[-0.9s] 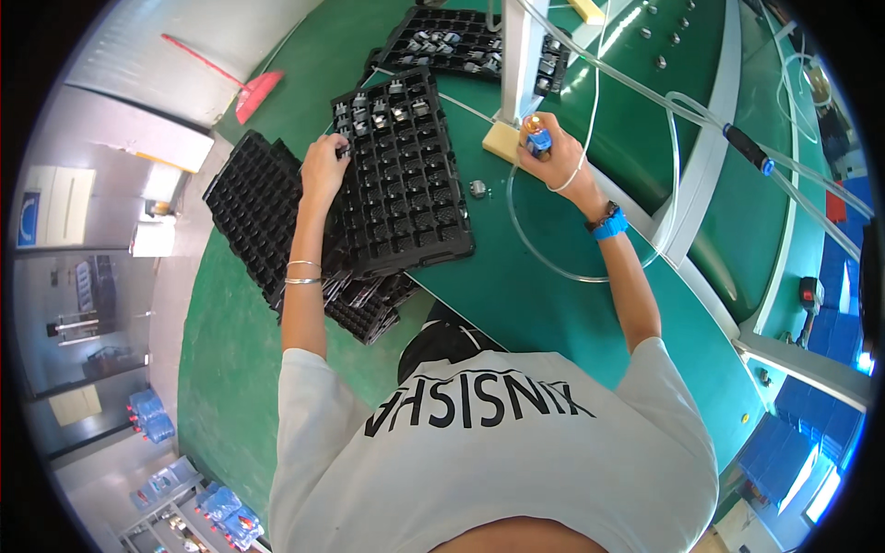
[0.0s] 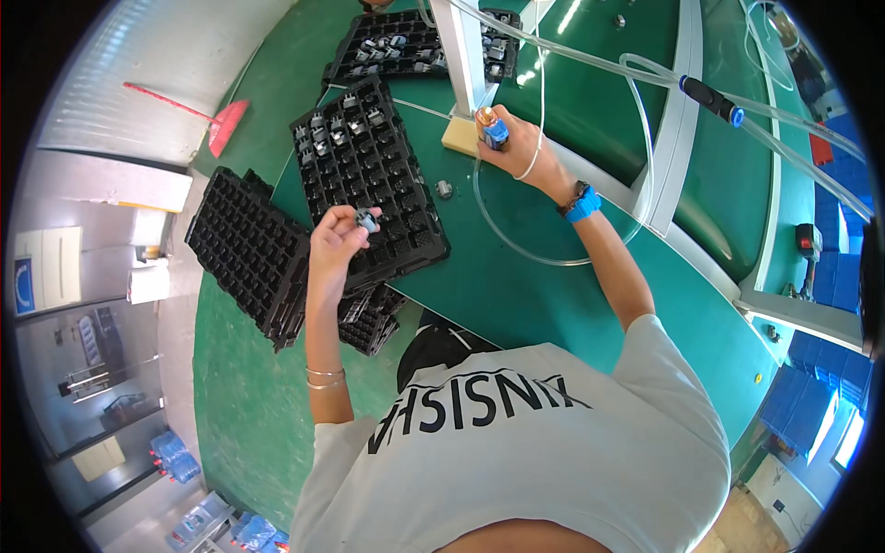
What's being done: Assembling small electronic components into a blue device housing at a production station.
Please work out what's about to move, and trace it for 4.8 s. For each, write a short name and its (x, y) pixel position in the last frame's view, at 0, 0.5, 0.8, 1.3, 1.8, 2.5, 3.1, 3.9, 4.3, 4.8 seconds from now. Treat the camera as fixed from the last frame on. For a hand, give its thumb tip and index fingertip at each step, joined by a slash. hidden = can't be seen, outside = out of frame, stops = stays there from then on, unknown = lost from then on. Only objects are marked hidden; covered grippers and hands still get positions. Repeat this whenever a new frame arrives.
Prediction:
blue and amber corded device: (492, 129) (493, 127) (493, 128) (493, 128) (499, 123) (604, 78) (473, 199) (506, 125) (500, 129) (497, 128)
small grey two-pin plug: (366, 220) (396, 250) (413, 258) (667, 495) (693, 514) (435, 252) (457, 241) hidden hidden hidden
left hand: (362, 229)/(359, 213) (389, 253)/(396, 232) (400, 259)/(410, 244) (577, 496)/(611, 489) outside (433, 261)/(434, 232) (450, 254)/(438, 227) (362, 158)/(352, 144) (359, 134)/(350, 114) (358, 126)/(354, 118)
right hand: (481, 145)/(493, 123) (482, 143)/(495, 120) (480, 144)/(493, 118) (474, 144)/(486, 114) (481, 142)/(494, 114) (591, 78)/(598, 71) (468, 180)/(446, 183) (491, 133)/(497, 116) (487, 142)/(497, 119) (480, 151)/(494, 114)

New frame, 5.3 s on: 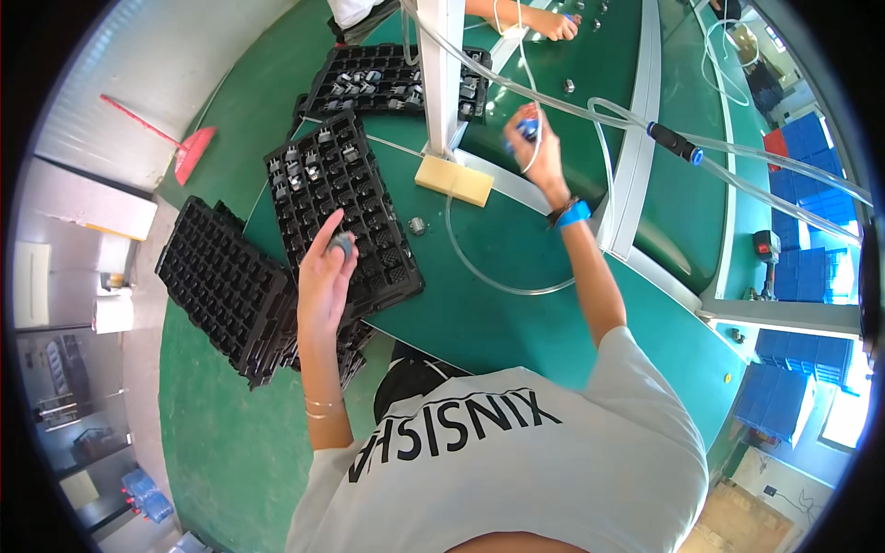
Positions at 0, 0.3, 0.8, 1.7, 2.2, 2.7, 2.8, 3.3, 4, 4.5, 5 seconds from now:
blue and amber corded device: (527, 130) (561, 116) (552, 131) (485, 192) (480, 164) (473, 163) (470, 165) (471, 167) (538, 124) (550, 132) (451, 239)
small grey two-pin plug: (340, 245) (356, 271) (391, 282) (455, 206) hidden hidden hidden hidden hidden hidden (545, 121)
small grey two-pin plug: (312, 173) (312, 173) (312, 173) (312, 173) (312, 173) (312, 173) (311, 176) (312, 165) (341, 254) (383, 275) (422, 276)
left hand: (335, 251)/(339, 222) (346, 278)/(349, 257) (399, 292)/(384, 263) (437, 270)/(397, 228) (354, 249)/(342, 234) (332, 200)/(325, 187) (318, 187)/(310, 169) (314, 176)/(310, 161) (327, 254)/(336, 235) (382, 284)/(374, 254) (429, 290)/(414, 260)
right hand: (514, 123)/(518, 118) (551, 113)/(560, 106) (535, 122)/(543, 113) (491, 170)/(471, 168) (464, 171)/(471, 155) (455, 179)/(467, 149) (452, 183)/(465, 149) (455, 199)/(470, 150) (527, 119)/(536, 115) (536, 127)/(548, 116) (452, 220)/(424, 226)

